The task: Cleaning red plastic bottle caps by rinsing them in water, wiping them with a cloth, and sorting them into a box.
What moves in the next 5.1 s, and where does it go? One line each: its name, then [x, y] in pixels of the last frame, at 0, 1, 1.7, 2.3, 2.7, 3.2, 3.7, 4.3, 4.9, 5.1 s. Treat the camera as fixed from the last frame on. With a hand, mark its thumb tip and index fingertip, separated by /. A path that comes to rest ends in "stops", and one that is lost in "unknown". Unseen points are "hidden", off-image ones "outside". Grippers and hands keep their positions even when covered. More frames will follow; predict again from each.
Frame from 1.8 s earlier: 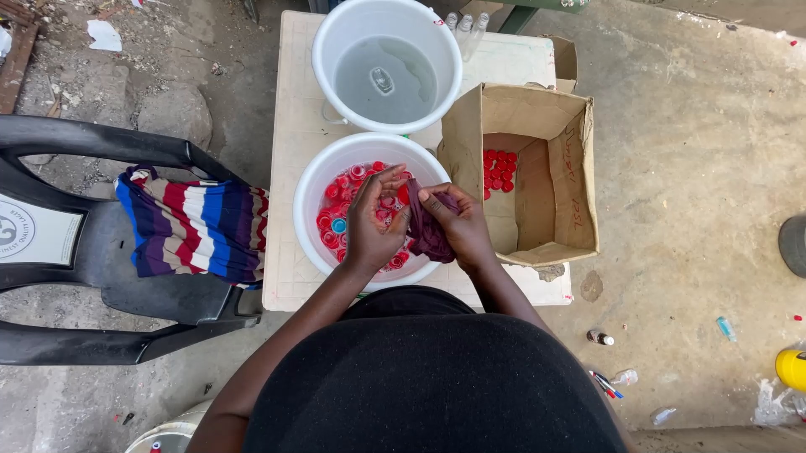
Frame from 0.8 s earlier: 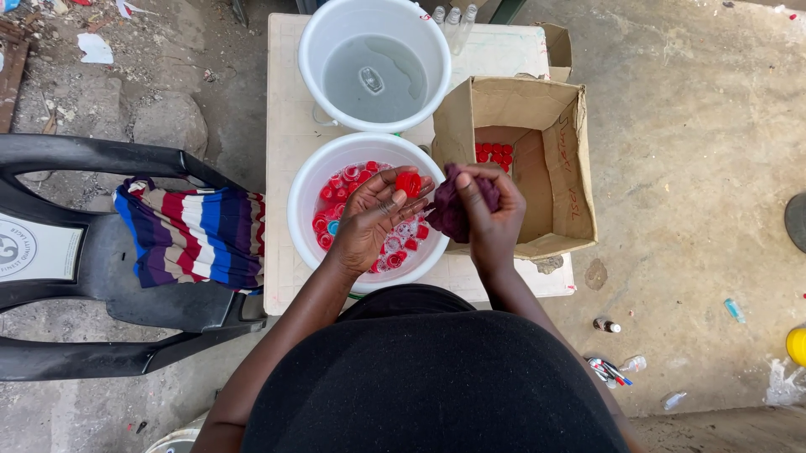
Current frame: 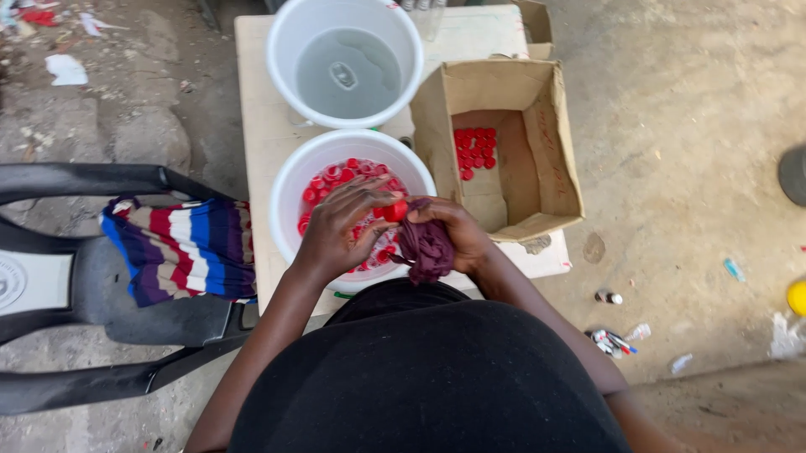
maroon cloth: [426, 247] [445, 205] [472, 198] [460, 176] [485, 175] [473, 213] [459, 232] [446, 241] [427, 220] [416, 203]
red bottle cap: [395, 210] [432, 179] [466, 175] [477, 173] stops
red bottle cap: hidden hidden hidden hidden hidden hidden [347, 193] [366, 187] [364, 188] [377, 185]
left hand: [397, 225]/[394, 204] [407, 186]/[431, 190] [484, 199]/[470, 194] [469, 176]/[457, 175] [471, 217]/[465, 168] [354, 209]/[341, 197] [356, 192]/[353, 182] [367, 196]/[364, 181] [355, 189]/[365, 177] [377, 193]/[378, 177]
right hand: [412, 222]/[398, 204] [419, 192]/[425, 167] [476, 173]/[482, 176] [490, 154]/[496, 158] [469, 161]/[473, 137] [461, 194]/[464, 169] [447, 214]/[449, 192] [435, 235]/[448, 206] [426, 187]/[431, 172] [404, 191]/[415, 176]

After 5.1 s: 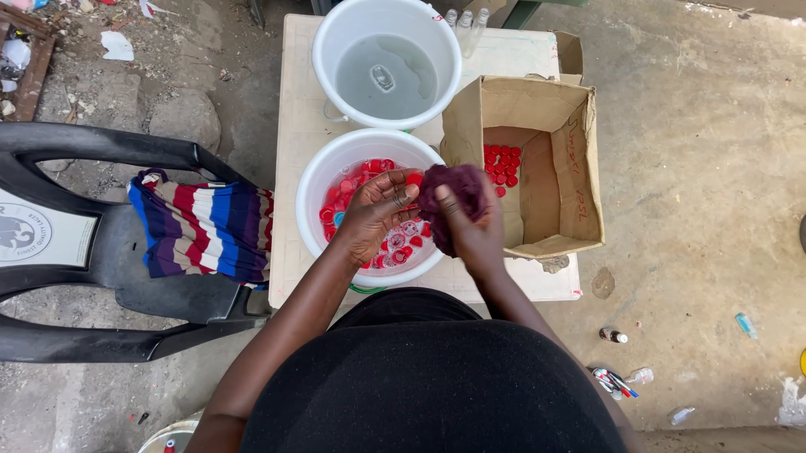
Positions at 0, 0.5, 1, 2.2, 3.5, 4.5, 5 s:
maroon cloth: [452, 201] [445, 206] [468, 203] [439, 202] [450, 222] [445, 218] [413, 208]
red bottle cap: [414, 181] [419, 176] [438, 183] [420, 189] [428, 203] [433, 199] [445, 183]
left hand: [413, 188]/[416, 174] [419, 181]/[423, 172] [443, 200]/[437, 171] [421, 198]/[412, 146] [434, 220]/[430, 191] [433, 199]/[431, 204] [432, 203]/[442, 199]
right hand: [442, 188]/[454, 175] [434, 211]/[451, 178] [452, 190]/[464, 183] [442, 177]/[438, 160] [437, 188]/[429, 219] [414, 214]/[419, 180] [432, 195]/[434, 165]

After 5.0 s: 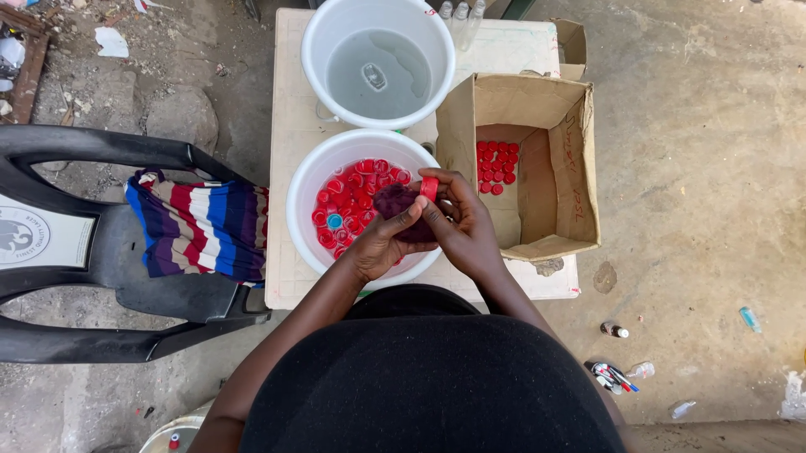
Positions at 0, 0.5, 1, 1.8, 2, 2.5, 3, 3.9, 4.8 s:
maroon cloth: [402, 210] [372, 218] [390, 203] [377, 193] [368, 185] [485, 193] [484, 232] [434, 234] [421, 219]
red bottle cap: [429, 187] [549, 152] hidden hidden hidden hidden hidden [502, 190] [502, 190]
red bottle cap: hidden hidden hidden hidden hidden hidden hidden [374, 192] [397, 193]
left hand: [421, 205]/[431, 200] [405, 223]/[385, 209] [423, 213]/[406, 197] [412, 194]/[391, 177] [401, 186]/[381, 171] [391, 195]/[394, 177] [397, 201]/[390, 188] [379, 201]/[365, 193] [396, 195]/[400, 191]
right hand: [418, 199]/[420, 167] [538, 157]/[552, 145] [507, 189]/[507, 182] [516, 188]/[510, 183] [493, 138]/[487, 126] [496, 159]/[483, 154] [500, 196]/[484, 192] [449, 189]/[428, 195] [409, 206]/[414, 194]

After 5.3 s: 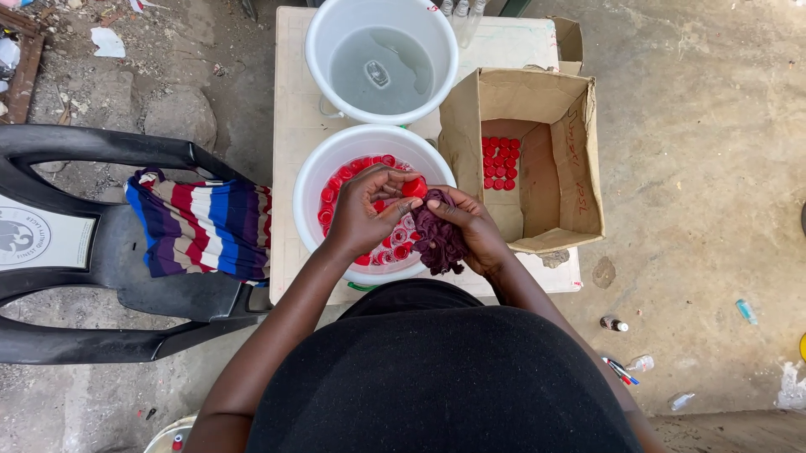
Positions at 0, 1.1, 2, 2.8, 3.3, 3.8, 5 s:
maroon cloth: [438, 234] [438, 209] [433, 202] [444, 209] [437, 228] [388, 232] [364, 194]
red bottle cap: [414, 189] [403, 168] hidden [403, 170] [431, 189] [522, 141] hidden
left hand: [421, 202]/[416, 172] [409, 178]/[404, 150] [419, 208]/[413, 176] [391, 166]/[408, 156] [416, 183]/[453, 207] [386, 205]/[390, 203] [340, 183]/[343, 176]
right hand: [429, 201]/[421, 188] [450, 172]/[440, 168] [416, 193]/[415, 168] [443, 199]/[452, 166] [421, 201]/[428, 175] [521, 147]/[524, 136] [498, 120]/[490, 125]

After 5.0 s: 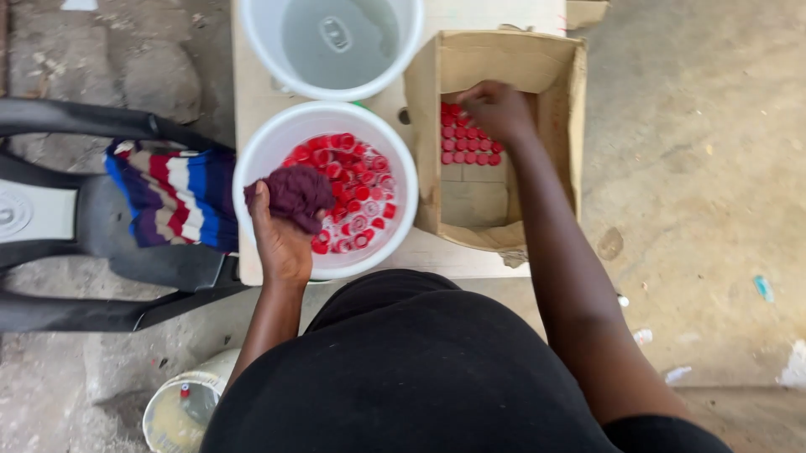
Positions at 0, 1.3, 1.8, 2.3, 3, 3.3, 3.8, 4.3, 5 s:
maroon cloth: [296, 196] [344, 185] [333, 178] [356, 176] [321, 192] [331, 217] [346, 215] [354, 210] [279, 187]
left hand: [261, 188]/[275, 173] [338, 190]/[334, 175] [307, 166]/[312, 158] [332, 186]/[341, 188] [356, 194]/[348, 172] [360, 233]/[358, 220] [346, 232]/[343, 217] [338, 222]/[336, 212] [298, 201]/[292, 178]
right hand: [467, 99]/[459, 104] [341, 194]/[353, 184] [360, 199]/[361, 157] [368, 172]/[369, 151] [345, 218]/[306, 167] [339, 215]/[315, 201] [348, 229]/[347, 208] [352, 230]/[354, 215] [370, 159]/[358, 163]

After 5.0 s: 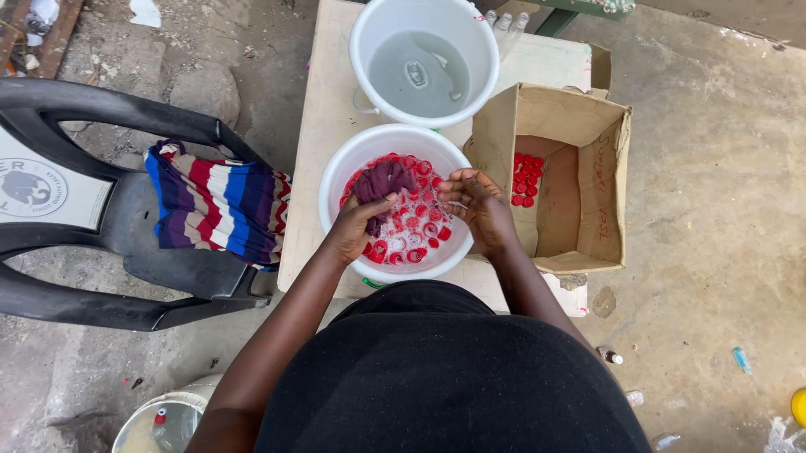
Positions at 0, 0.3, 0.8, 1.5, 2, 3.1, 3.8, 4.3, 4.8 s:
maroon cloth: [380, 186] [395, 179] [426, 178] [433, 166] [515, 153] [589, 187] [514, 203] [496, 209] [472, 222]
red bottle cap: hidden hidden hidden hidden hidden hidden [408, 182] [416, 198] [471, 186]
left hand: [398, 200]/[391, 181] [407, 197]/[387, 160] [374, 176]/[365, 143] [395, 156]/[377, 144] [430, 171]/[416, 163] [401, 193]/[402, 198] [418, 191]/[406, 178] [427, 203]/[412, 197] [473, 197]/[470, 194]
right hand: [465, 172]/[451, 175] [426, 190]/[423, 184] [486, 156]/[487, 151] [473, 168]/[481, 166] [565, 133]/[546, 115] [666, 158]/[610, 135] [551, 152]/[522, 147] [537, 159]/[507, 151] [495, 174]/[474, 166]

